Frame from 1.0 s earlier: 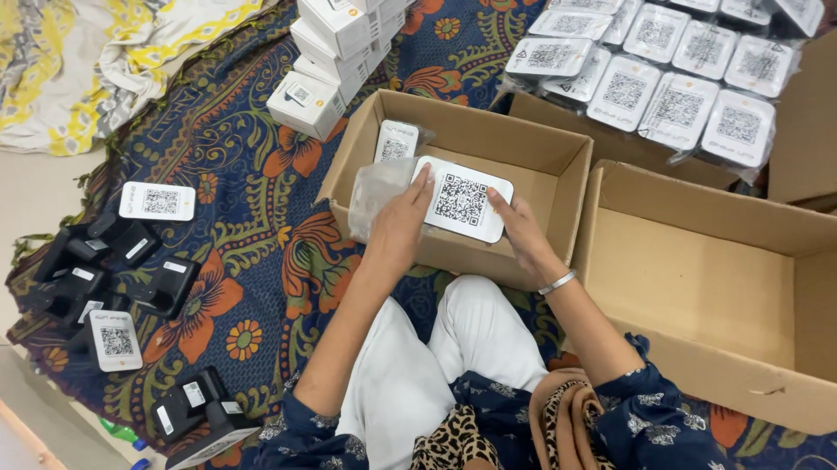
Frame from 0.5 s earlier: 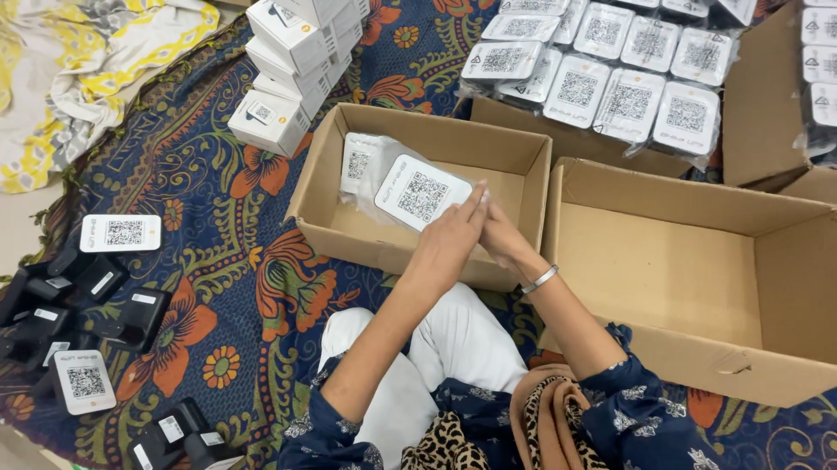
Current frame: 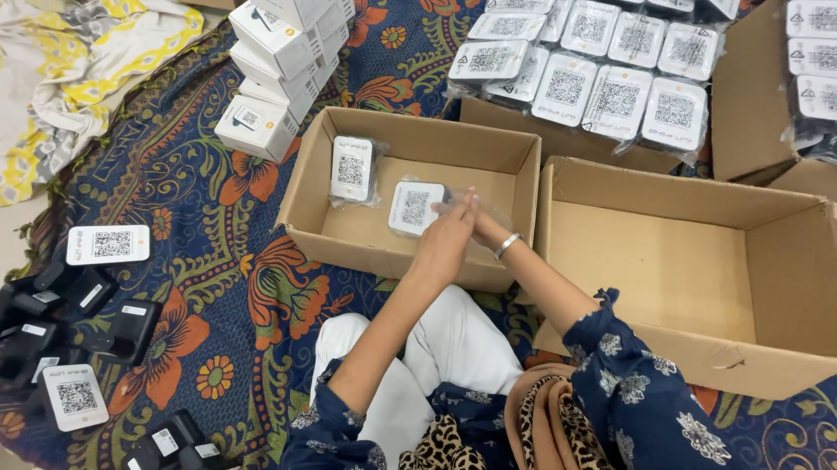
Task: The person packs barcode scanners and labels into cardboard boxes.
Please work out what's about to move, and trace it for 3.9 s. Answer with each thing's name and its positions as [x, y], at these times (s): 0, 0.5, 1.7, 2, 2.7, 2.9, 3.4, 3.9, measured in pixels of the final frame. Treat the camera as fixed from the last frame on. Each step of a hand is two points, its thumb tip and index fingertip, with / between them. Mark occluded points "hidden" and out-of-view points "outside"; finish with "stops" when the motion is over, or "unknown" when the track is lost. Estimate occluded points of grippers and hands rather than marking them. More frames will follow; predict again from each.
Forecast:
white QR code device in clear plastic bag: [417, 209] [438, 235] [423, 242] [425, 253] [423, 189] [425, 195] [427, 190] [414, 193]
left hand: [454, 239]/[471, 198] [427, 231]/[438, 194] [421, 208]/[409, 187] [426, 218]/[420, 205] [385, 203]/[377, 209] [402, 205]/[408, 205] [425, 207]/[423, 195] [407, 196]/[407, 193]
right hand: [447, 201]/[434, 201] [442, 220]/[438, 211] [450, 231]/[481, 177] [440, 217]/[458, 182] [449, 194]/[440, 198] [434, 219]/[433, 208] [427, 216]/[428, 206] [462, 156]/[485, 115]

